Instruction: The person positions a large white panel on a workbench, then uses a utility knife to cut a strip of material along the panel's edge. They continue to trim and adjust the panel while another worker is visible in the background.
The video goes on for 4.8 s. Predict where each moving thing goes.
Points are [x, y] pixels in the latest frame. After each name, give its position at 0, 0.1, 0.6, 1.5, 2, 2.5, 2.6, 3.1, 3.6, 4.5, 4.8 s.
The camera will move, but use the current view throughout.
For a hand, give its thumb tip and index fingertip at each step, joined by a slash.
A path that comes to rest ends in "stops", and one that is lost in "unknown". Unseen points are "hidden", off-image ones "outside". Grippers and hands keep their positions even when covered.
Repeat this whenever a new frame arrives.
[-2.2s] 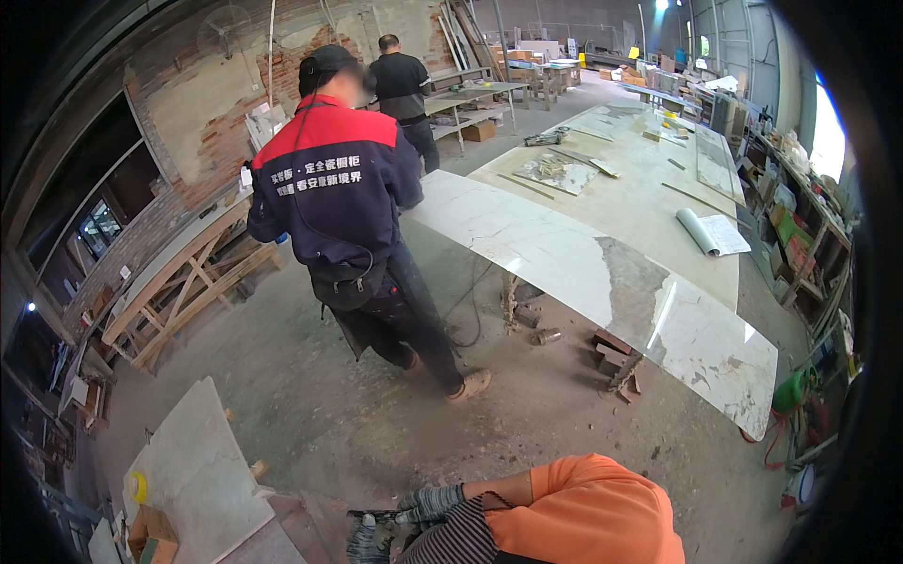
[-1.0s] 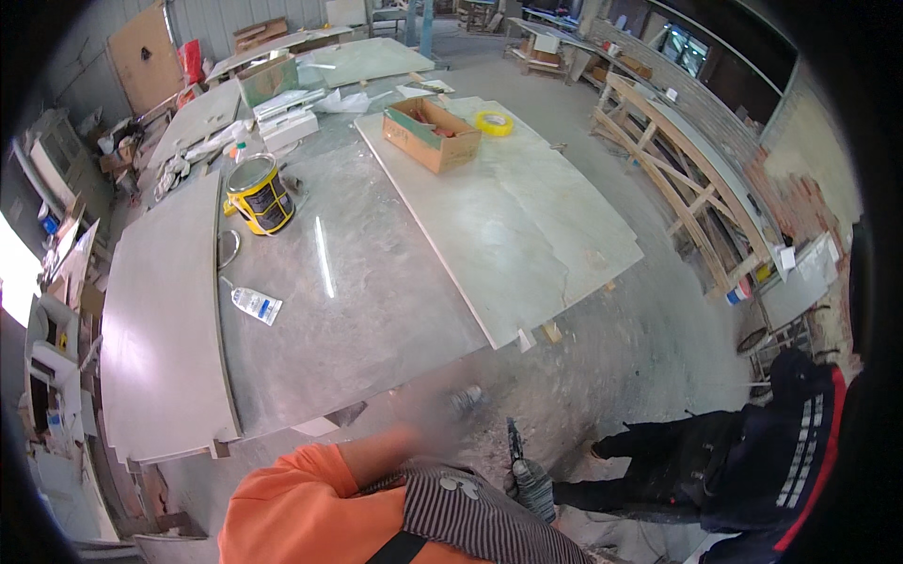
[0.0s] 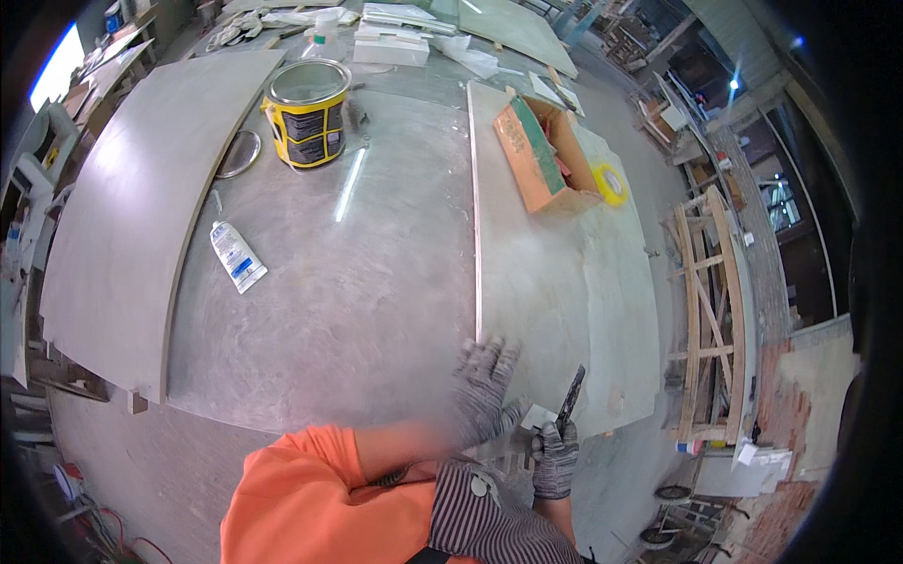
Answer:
black utility knife: [570, 399] [571, 392] [569, 393] [568, 417] [563, 391] [576, 389] [577, 388] [578, 385] [591, 413] [592, 507] [606, 503]
small white square tile piece: [538, 419] [542, 410] [540, 409] [535, 433] [532, 409] [541, 402] [542, 402] [543, 400] [555, 425] [566, 505] [583, 503]
left hand: [519, 396]/[510, 350] [507, 376]/[495, 328] [509, 253]/[489, 215] [493, 150]/[477, 128] [499, 285]/[482, 247] [490, 389]/[482, 342] [489, 406]/[483, 358] [472, 477]/[478, 434] [463, 498]/[467, 478] [583, 398]/[604, 377] [584, 388]/[585, 376]
right hand: [548, 424]/[551, 427] [551, 414]/[553, 418] [552, 413]/[556, 411] [548, 431]/[555, 433] [548, 409]/[550, 406] [555, 406]/[556, 398] [556, 406]/[557, 397] [559, 403]/[559, 395] [569, 431]/[566, 420] [576, 513]/[571, 509] [593, 510]/[587, 506]

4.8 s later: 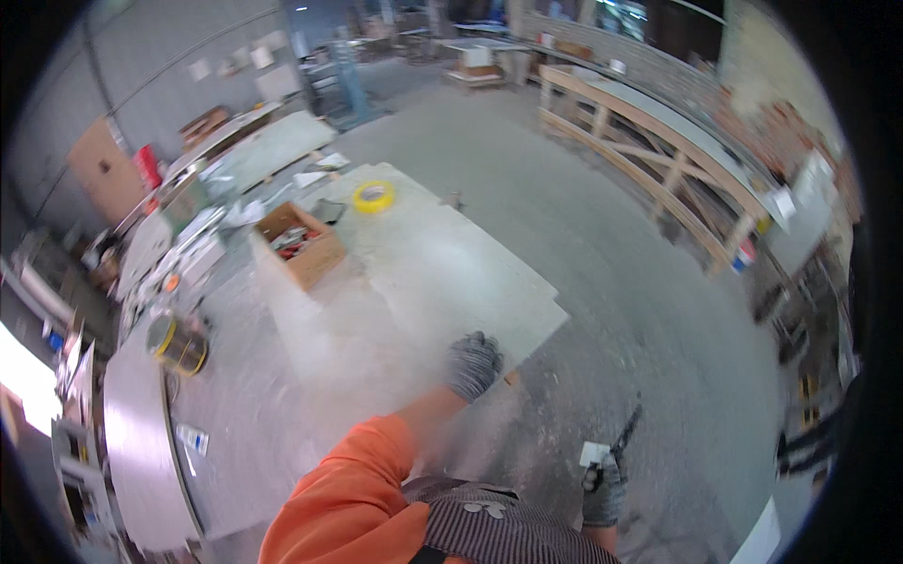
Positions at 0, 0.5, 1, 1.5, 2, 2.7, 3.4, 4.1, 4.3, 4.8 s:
black utility knife: [624, 436] [622, 345] [635, 293] [605, 246] [561, 222] [503, 190] [443, 147] [415, 132] [410, 129] [399, 124]
open cardboard box of offcuts with green tape: [298, 244] [298, 244] [298, 244] [298, 244] [298, 244] [279, 283] [310, 152] [300, 132] [296, 126] [290, 116]
small white square tile piece: [594, 455] [605, 371] [629, 326] [612, 273] hidden hidden hidden hidden hidden hidden
left hand: [496, 357]/[491, 346] [497, 333]/[483, 330] [520, 286]/[517, 286] [612, 255]/[614, 262] [446, 226]/[431, 226] [289, 311]/[285, 331] [330, 185]/[319, 197] [296, 154]/[297, 156] [290, 146]/[291, 149] [276, 137]/[268, 142]
right hand: [610, 455]/[605, 454] [619, 367]/[613, 367] [638, 317]/[635, 319] [617, 260]/[612, 259] [575, 231]/[570, 233] [513, 194]/[511, 198] [451, 148]/[450, 153] [438, 139]/[439, 141] [431, 136]/[433, 138] [398, 125]/[399, 127]

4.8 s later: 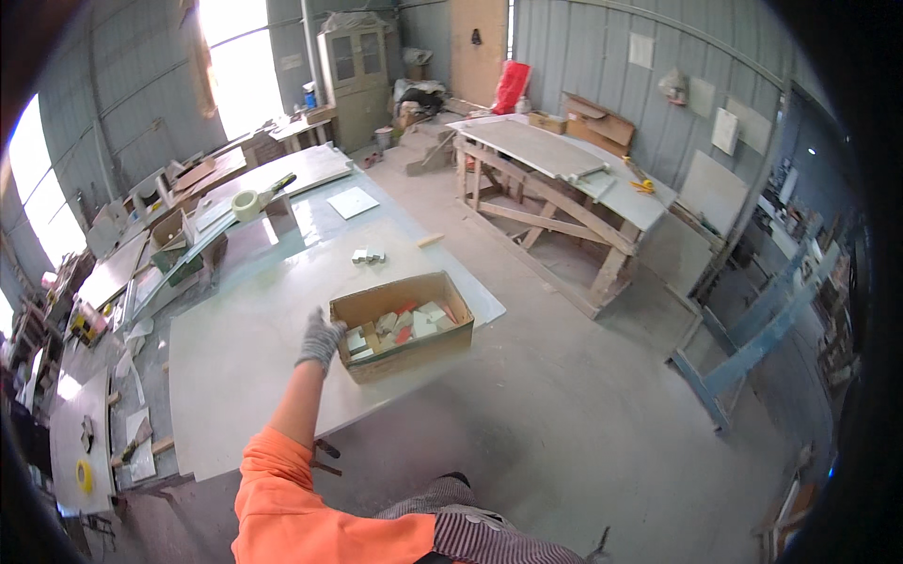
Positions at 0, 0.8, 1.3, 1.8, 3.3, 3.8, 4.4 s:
black utility knife: [602, 541] [595, 415] [581, 344] [591, 351] [545, 229] [505, 193] [460, 163]
open cardboard box of offcuts with green tape: [401, 327] [401, 327] [401, 327] [359, 378] [351, 201] [362, 191] [362, 191]
bunch of small stone blocks: [368, 257] [364, 294] [381, 343] hidden hidden hidden hidden
left hand: [340, 321]/[327, 308] [375, 299]/[360, 287] [382, 353]/[359, 332] [358, 406]/[347, 415] [350, 219]/[340, 221] [443, 198]/[438, 198] [420, 183]/[418, 183]
right hand: [598, 540]/[595, 541] [610, 398]/[610, 405] [584, 356]/[588, 361] [592, 361]/[596, 366] [553, 231]/[554, 240] [514, 192]/[515, 200] [466, 159]/[467, 167]

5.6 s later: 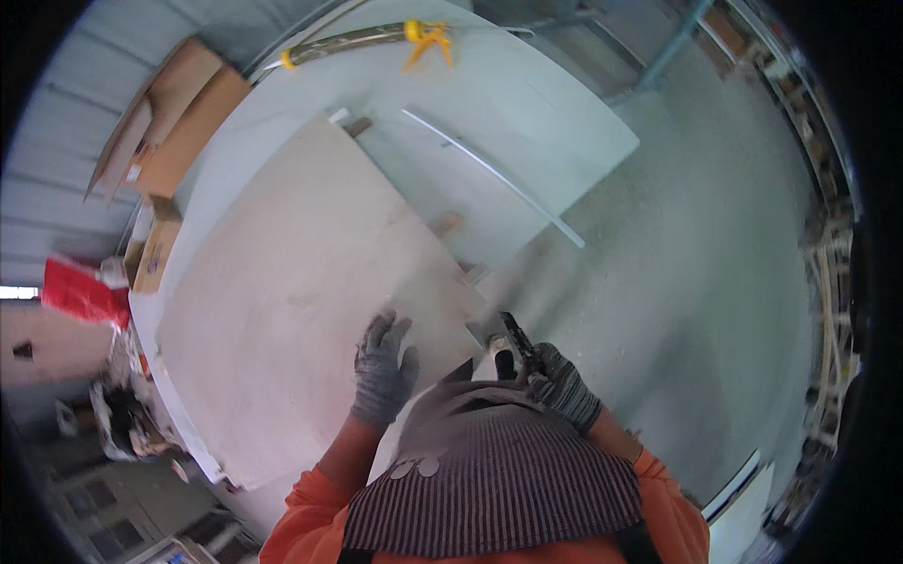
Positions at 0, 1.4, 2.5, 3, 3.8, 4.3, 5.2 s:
black utility knife: [519, 340] [435, 347] [479, 348] [420, 331] hidden hidden [447, 311]
left hand: [411, 351]/[403, 322] [411, 264]/[394, 227] [411, 264]/[393, 232] [405, 260]/[389, 225] [410, 249]/[391, 213] [410, 248]/[390, 213] [410, 265]/[390, 227]
right hand: [529, 376]/[523, 357] [450, 356]/[440, 350] [485, 362]/[471, 347] [413, 338]/[424, 319] [472, 279]/[475, 283] [456, 285]/[463, 285] [451, 312]/[459, 311]

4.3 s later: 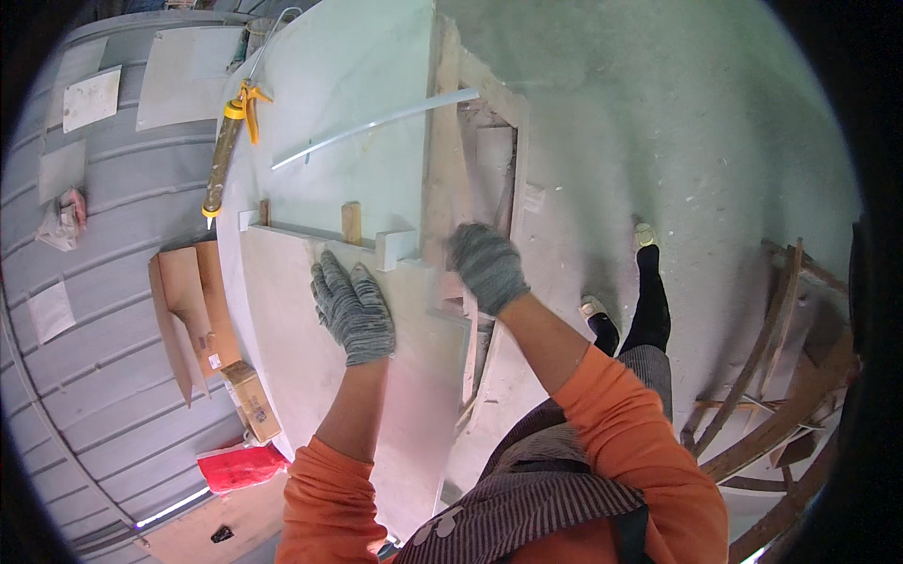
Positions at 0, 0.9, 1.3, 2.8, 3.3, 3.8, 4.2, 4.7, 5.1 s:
black utility knife: hidden [453, 288] [473, 314] [504, 286] [508, 248] [407, 236] [342, 347] [332, 319] [355, 309]
left hand: [359, 266]/[324, 252] [369, 280]/[330, 264] [373, 285]/[332, 271] [371, 283]/[337, 267] [372, 283]/[339, 267] [420, 297]/[371, 270] [337, 256]/[353, 240] [341, 265]/[345, 263] [347, 269]/[348, 266]
right hand: [454, 251]/[461, 245] [458, 286]/[467, 278] [476, 305]/[483, 294] [510, 299]/[513, 289] [510, 259]/[508, 268] [399, 187]/[405, 185] [394, 212]/[410, 221] [406, 44]/[396, 43] [398, 51]/[389, 48]

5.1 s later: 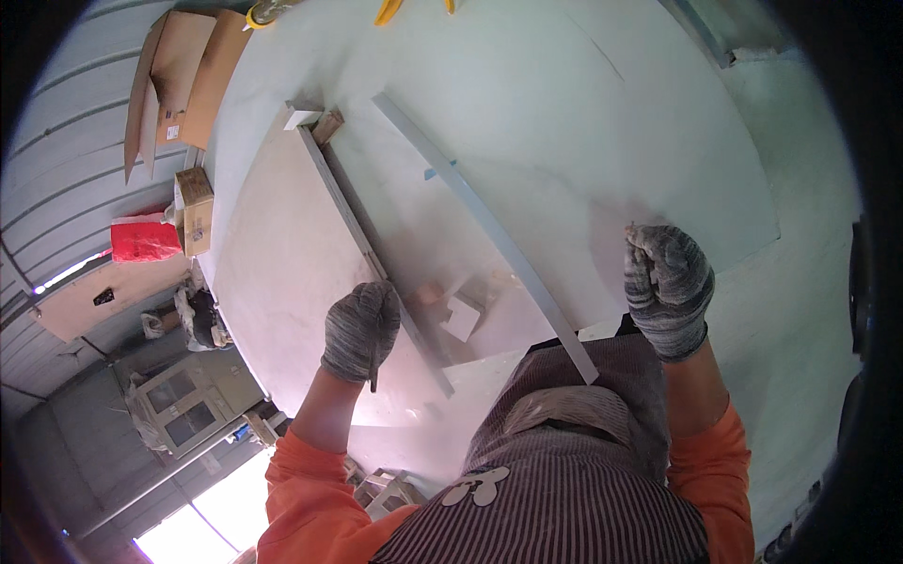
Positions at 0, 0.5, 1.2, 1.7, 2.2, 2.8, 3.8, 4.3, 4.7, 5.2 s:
black utility knife: [375, 352] [399, 409] [373, 369] [390, 403] [373, 376] [386, 409] [370, 374] [355, 397] [291, 369] [268, 184]
left hand: [386, 296]/[388, 291] [408, 355]/[411, 340] [384, 316]/[383, 314] [407, 361]/[409, 349] [385, 328]/[385, 325] [401, 356]/[403, 345] [394, 339]/[396, 336] [382, 337]/[385, 334] [328, 296]/[330, 291] [300, 153]/[303, 153]

